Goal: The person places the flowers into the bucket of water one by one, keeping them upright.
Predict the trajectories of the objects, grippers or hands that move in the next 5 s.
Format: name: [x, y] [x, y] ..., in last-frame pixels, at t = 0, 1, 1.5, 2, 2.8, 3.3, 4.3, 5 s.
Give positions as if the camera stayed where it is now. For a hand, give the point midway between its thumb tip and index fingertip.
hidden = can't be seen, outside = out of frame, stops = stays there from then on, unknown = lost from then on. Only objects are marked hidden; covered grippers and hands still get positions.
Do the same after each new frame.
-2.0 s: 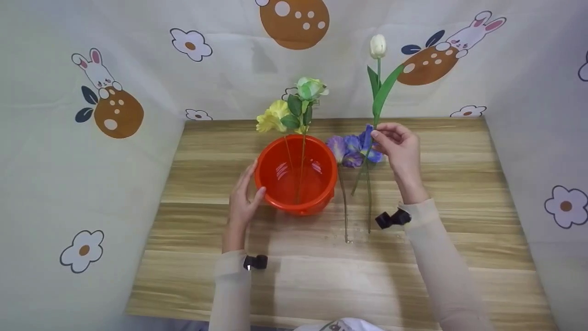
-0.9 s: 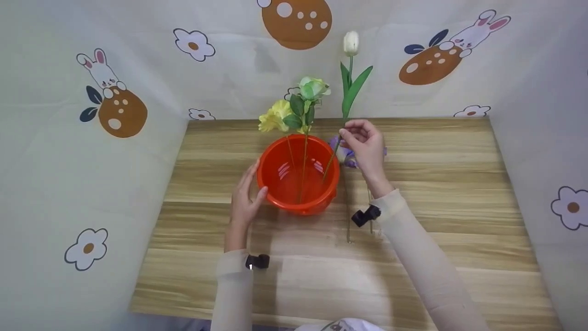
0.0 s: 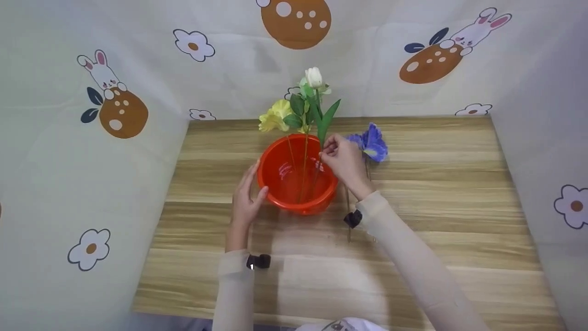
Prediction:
white tulip with green leaves: [322, 127] [308, 141] [320, 133] [328, 132] [322, 139] stops
right hand: [320, 154] [309, 154] [318, 152] [324, 148] [322, 148] [343, 148] [368, 165] [366, 171]

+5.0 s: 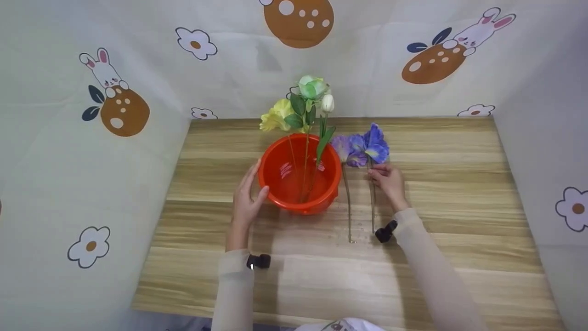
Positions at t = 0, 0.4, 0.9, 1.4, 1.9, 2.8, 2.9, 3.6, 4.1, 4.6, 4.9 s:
blue iris flower: [371, 153] [370, 153] [371, 153] [373, 150] [378, 144] [386, 121] [385, 118] [381, 93] [375, 87] [366, 83] [361, 85]
right hand: [368, 171] [367, 175] [368, 175] [371, 173] [375, 169] [378, 151] [378, 148] [372, 127] [364, 120] [356, 117] [351, 119]

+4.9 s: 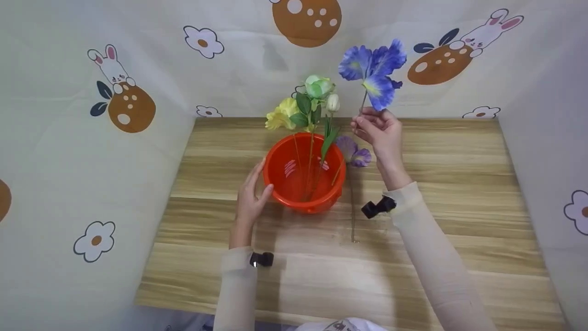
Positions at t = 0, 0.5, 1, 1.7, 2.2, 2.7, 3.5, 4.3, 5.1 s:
blue iris flower: [369, 82] [365, 90] [361, 97] [355, 109] [354, 117] [356, 126] [348, 127] [342, 134] [345, 135]
right hand: [356, 118] [352, 124] [349, 130] [344, 140] [341, 146] [338, 149] stops

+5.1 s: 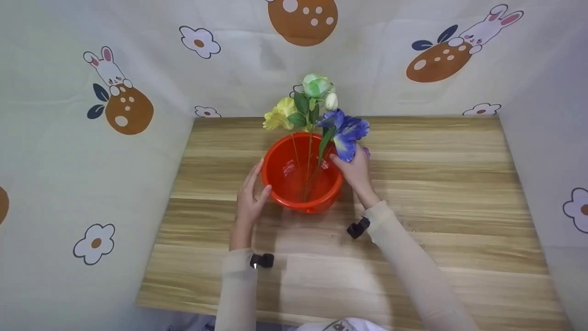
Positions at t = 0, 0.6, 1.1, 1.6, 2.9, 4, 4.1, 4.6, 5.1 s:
purple iris flower: [365, 153] [365, 153] [365, 153] [365, 153] [365, 153] [357, 157] [359, 157] [363, 149] [374, 136]
right hand: [333, 150] [339, 156] [342, 159] [345, 161] [352, 171] [348, 181] [349, 182] [357, 176] [369, 165]

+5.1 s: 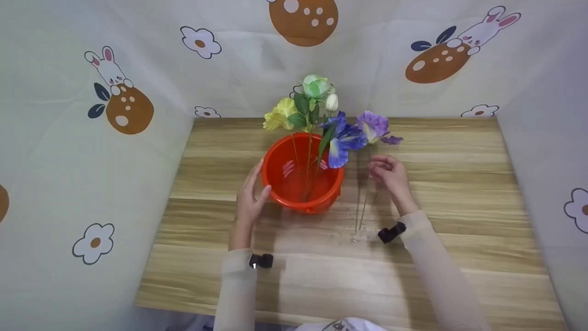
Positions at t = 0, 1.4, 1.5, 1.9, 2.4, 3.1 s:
purple iris flower: [374, 135] [414, 72] [413, 66] [388, 58] [343, 74] [299, 110]
right hand: [368, 165] [396, 111] [394, 107] [370, 102] [330, 115] [293, 142]

